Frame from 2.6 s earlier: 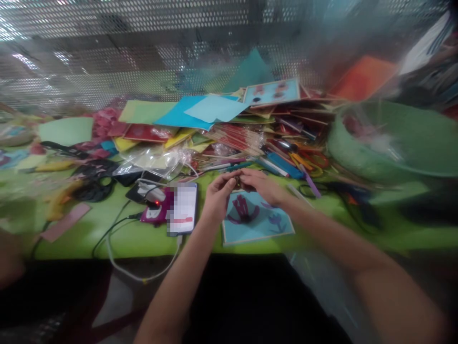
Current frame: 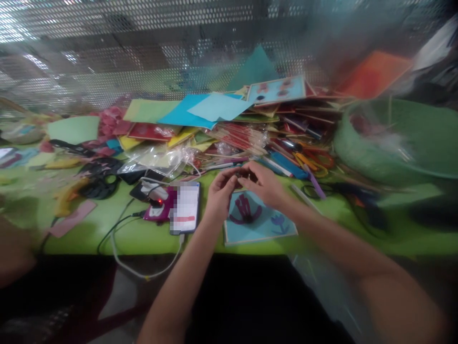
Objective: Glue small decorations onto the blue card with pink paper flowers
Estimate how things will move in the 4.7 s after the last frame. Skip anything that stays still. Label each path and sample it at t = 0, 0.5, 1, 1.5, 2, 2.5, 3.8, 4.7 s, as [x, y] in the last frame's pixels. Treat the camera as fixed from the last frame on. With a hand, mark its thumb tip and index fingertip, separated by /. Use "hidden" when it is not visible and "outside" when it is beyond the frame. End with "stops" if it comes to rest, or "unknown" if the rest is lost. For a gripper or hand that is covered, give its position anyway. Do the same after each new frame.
right hand: [239, 179]/[242, 177] [244, 175]/[241, 176] [240, 178]/[247, 182] [244, 177]/[247, 184] [243, 178]/[246, 184] [245, 176]/[249, 185] [245, 177]/[249, 185] [244, 176]/[245, 179]

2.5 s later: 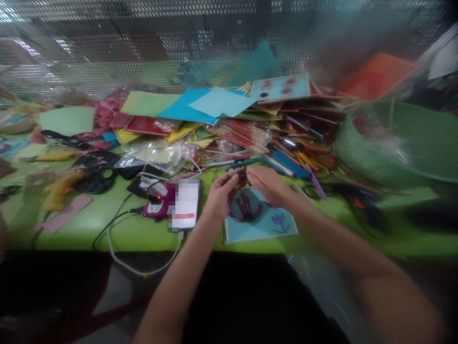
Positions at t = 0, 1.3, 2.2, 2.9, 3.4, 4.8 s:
right hand: [247, 174]/[250, 183] [247, 175]/[251, 183] [246, 174]/[247, 177] [247, 169]/[248, 172] [246, 167]/[250, 169] [320, 182]/[318, 187]

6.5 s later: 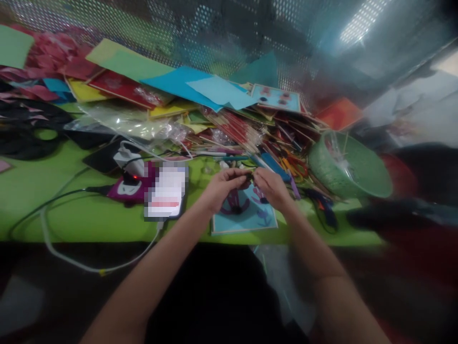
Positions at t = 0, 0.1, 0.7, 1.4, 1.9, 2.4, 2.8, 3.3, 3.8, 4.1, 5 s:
left hand: [250, 178]/[250, 172] [250, 179]/[249, 172] [252, 182]/[250, 176] [253, 180]/[243, 182] [251, 178]/[249, 175] [251, 180]/[245, 174] [252, 181]/[248, 175] [253, 183]/[251, 177] [253, 181]/[253, 176] [252, 180]/[253, 175] [252, 179]/[246, 174]
right hand: [254, 176]/[258, 187] [251, 179]/[258, 188] [250, 182]/[254, 185] [253, 183]/[255, 183] [252, 182]/[251, 179] [253, 181]/[250, 175] [251, 182]/[249, 178] [251, 183]/[250, 182] [253, 182]/[251, 181] [252, 182]/[252, 181] [254, 182]/[255, 178]

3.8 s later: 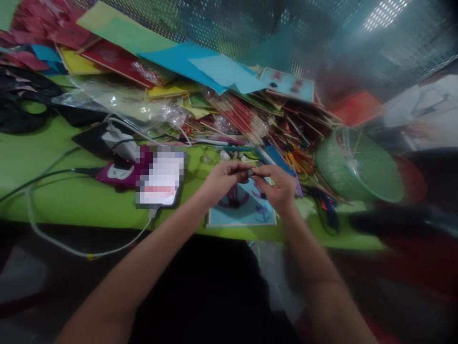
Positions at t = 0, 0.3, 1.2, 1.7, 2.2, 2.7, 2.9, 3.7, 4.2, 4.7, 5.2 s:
small dark decoration: [252, 173] [252, 172] [253, 171] [256, 174] [266, 180] [267, 210] stops
left hand: [254, 174]/[255, 169] [253, 173]/[254, 167] [254, 172]/[247, 166] [255, 175]/[252, 169] [249, 162]/[248, 161] stops
right hand: [254, 175]/[252, 174] [253, 175]/[253, 174] [255, 175]/[257, 171] [252, 177]/[253, 170] [264, 183]/[266, 178] [269, 212]/[265, 210] [268, 212]/[263, 209] [267, 211]/[262, 208] [264, 213]/[266, 209] [268, 211]/[265, 207] [266, 212]/[262, 207]

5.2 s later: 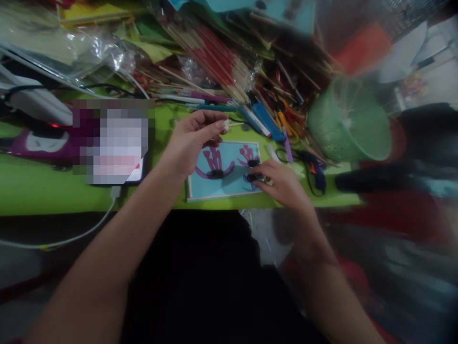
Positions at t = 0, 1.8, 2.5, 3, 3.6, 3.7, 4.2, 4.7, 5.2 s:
small dark decoration: [252, 178] [266, 178] [263, 179] [260, 177] stops
dark blue hot glue gun: [314, 165] [334, 170] [344, 194] [315, 203] [311, 205] [311, 205] [308, 203] [308, 205] [311, 205]
left hand: [230, 122]/[226, 119] [268, 186]/[257, 172] [272, 191]/[261, 174] [266, 187]/[258, 175] stops
right hand: [254, 180]/[250, 175] [325, 176]/[343, 163] [334, 206]/[319, 193] [309, 213]/[298, 208] [305, 217]/[295, 211] [305, 217]/[295, 211] [301, 214]/[292, 212] [302, 215]/[293, 213] [305, 215]/[295, 214]

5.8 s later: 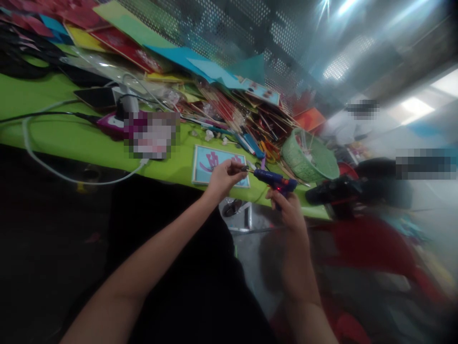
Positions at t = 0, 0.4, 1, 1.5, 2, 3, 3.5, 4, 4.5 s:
dark blue hot glue gun: [276, 181] [275, 181] [275, 181] [277, 181] [275, 181] [277, 182] [284, 180] [298, 178] [297, 180]
left hand: [248, 174]/[243, 168] [249, 174]/[243, 168] [244, 166]/[241, 168] [245, 166]/[242, 169] [246, 166]/[242, 169] [245, 166]/[242, 170] [245, 164]/[241, 167] [242, 172]/[245, 166] [240, 177]/[243, 177]
right hand: [272, 190]/[268, 198] [271, 190]/[268, 197] [272, 191]/[268, 197] [273, 190]/[270, 197] [271, 191]/[268, 198] [273, 190]/[270, 198] [281, 189]/[276, 197] [300, 183]/[288, 188] [299, 185]/[285, 189]

